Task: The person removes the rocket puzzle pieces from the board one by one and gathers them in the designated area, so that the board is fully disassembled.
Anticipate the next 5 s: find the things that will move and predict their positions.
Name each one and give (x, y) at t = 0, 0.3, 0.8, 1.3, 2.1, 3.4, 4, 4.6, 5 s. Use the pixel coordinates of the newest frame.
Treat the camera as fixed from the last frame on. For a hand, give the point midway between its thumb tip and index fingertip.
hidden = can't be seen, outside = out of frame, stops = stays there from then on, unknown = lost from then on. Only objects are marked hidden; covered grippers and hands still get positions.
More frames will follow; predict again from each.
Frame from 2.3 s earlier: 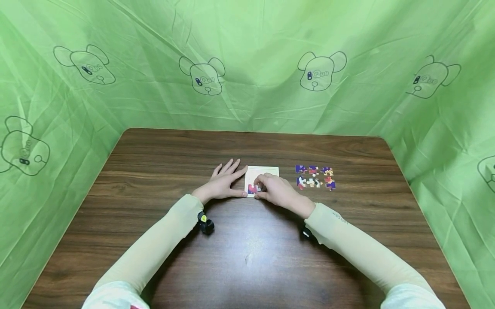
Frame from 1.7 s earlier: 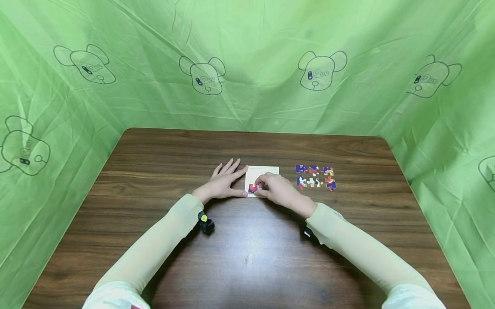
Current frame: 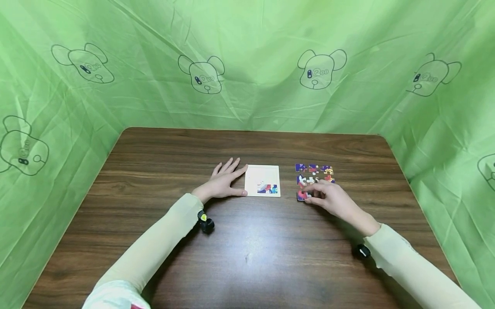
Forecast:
right hand: (303, 197) (303, 198) (306, 197) (306, 196) (304, 193) (261, 188) stops

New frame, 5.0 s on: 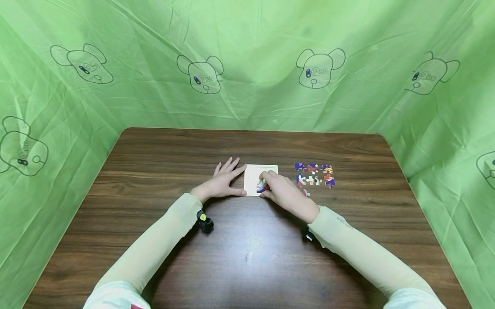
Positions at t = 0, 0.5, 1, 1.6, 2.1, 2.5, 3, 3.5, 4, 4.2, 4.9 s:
white and purple puzzle piece: (261, 186) (261, 186) (261, 186) (280, 183) (304, 186) (314, 192) (314, 194) (313, 193) (314, 193) (314, 193) hidden
right hand: (259, 189) (261, 188) (262, 188) (284, 185) (308, 190) (319, 194) (319, 196) (319, 196) (319, 196) (320, 195) (295, 189)

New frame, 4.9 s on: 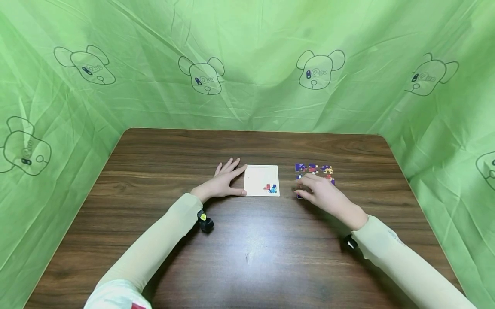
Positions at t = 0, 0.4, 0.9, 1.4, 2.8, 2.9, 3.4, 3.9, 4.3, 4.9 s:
blue and red puzzle piece: (271, 188) (271, 188) (271, 188) (271, 188) (273, 188) (273, 188) (284, 189) (301, 188) (316, 189) (332, 192)
right hand: (295, 189) (276, 190) (267, 192) (268, 192) (270, 191) (272, 190) (283, 191) (302, 190) (319, 191) (335, 194)

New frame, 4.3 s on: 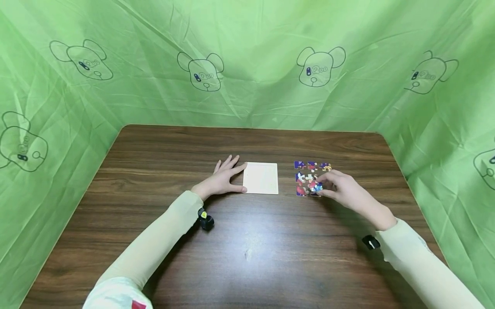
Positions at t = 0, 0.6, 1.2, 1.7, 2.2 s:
blue and red puzzle piece: (316, 187) (331, 190) (331, 194) (331, 194) hidden
right hand: (318, 189) (334, 191) stops

